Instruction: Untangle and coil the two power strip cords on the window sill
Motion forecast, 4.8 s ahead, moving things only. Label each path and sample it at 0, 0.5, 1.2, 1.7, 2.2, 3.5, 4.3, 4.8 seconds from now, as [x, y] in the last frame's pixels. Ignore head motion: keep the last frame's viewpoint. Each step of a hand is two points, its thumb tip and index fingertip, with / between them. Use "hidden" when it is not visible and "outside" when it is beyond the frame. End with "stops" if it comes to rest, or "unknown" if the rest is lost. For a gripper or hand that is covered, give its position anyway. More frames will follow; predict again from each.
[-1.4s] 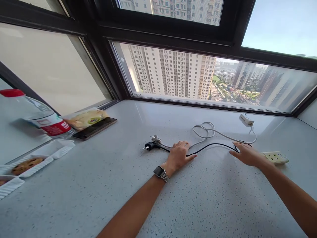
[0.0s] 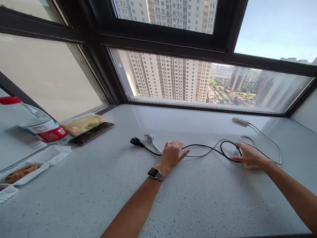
cream power strip with black cord: [252, 163] [253, 161] [271, 159] [277, 159] [280, 158] [276, 162] [272, 163] [266, 164]
white power strip with grey-white cord: [240, 122] [240, 121] [241, 122] [242, 122] [241, 123] [243, 122] [250, 122] [243, 122]
left hand: [189, 150]/[185, 145] [191, 155]/[192, 149] [170, 138]/[169, 136] [172, 139]/[171, 139] [175, 143]/[173, 147] [200, 148]/[197, 151] [192, 120]/[195, 142] [175, 141]/[177, 155]
right hand: [232, 157]/[233, 145] [216, 158]/[219, 140] [238, 146]/[238, 135] [218, 163]/[220, 139] [222, 170]/[230, 170] [227, 172]/[235, 175] [222, 155]/[198, 155] [228, 129]/[223, 128]

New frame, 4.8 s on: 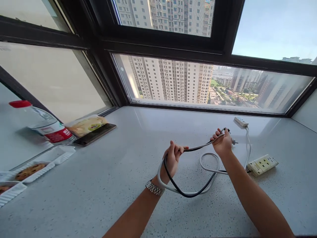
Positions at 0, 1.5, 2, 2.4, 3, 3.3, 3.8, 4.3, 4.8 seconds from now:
left hand: [173, 141]/[175, 154] [180, 144]/[179, 154] [180, 147]/[176, 157] [184, 136]/[182, 145] [193, 127]/[196, 129] [206, 135]/[208, 135] [198, 133]/[199, 145] [184, 132]/[188, 137] [188, 133]/[189, 140]
right hand: [227, 129]/[221, 129] [228, 128]/[227, 130] [208, 134]/[208, 142] [209, 135]/[213, 142] [208, 136]/[208, 143] [210, 131]/[211, 138] [204, 132]/[203, 142] [203, 134]/[194, 142] [207, 129]/[206, 132]

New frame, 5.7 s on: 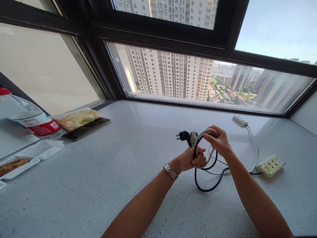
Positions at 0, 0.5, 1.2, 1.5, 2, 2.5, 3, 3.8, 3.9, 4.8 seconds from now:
cream power strip with black cord: [271, 166] [272, 166] [273, 167] [273, 166] [246, 168] [235, 159] [226, 149] [226, 151] [220, 148] [193, 142]
white power strip with grey-white cord: [240, 121] [240, 122] [240, 122] [239, 122] [239, 121] [239, 122] [194, 123] [165, 137] [165, 137] [160, 136]
left hand: [206, 149]/[192, 163] [215, 163]/[204, 182] [196, 138]/[202, 148] [207, 147]/[201, 143] [187, 138]/[181, 136] [181, 141]/[179, 141] [181, 140]/[177, 134] [173, 144]/[168, 137] [173, 145]/[168, 136] [188, 158]/[190, 136]
right hand: [204, 134]/[206, 136] [200, 137]/[199, 137] [207, 130]/[204, 136] [205, 131]/[204, 136] [238, 146]/[242, 143] [233, 139]/[233, 135] [194, 150]/[186, 151] [226, 156]/[231, 147] [217, 154]/[224, 144] [199, 138]/[194, 139]

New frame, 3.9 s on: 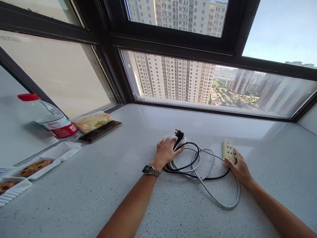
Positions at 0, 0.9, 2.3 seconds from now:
cream power strip with black cord: [228, 151] [201, 146] [190, 127]
white power strip with grey-white cord: [173, 140] [169, 139] [147, 130]
left hand: [181, 148]/[177, 139] [196, 161]/[198, 139] [200, 142]/[203, 137]
right hand: [226, 158]/[232, 148] [207, 141]/[202, 142] [229, 151]/[223, 154]

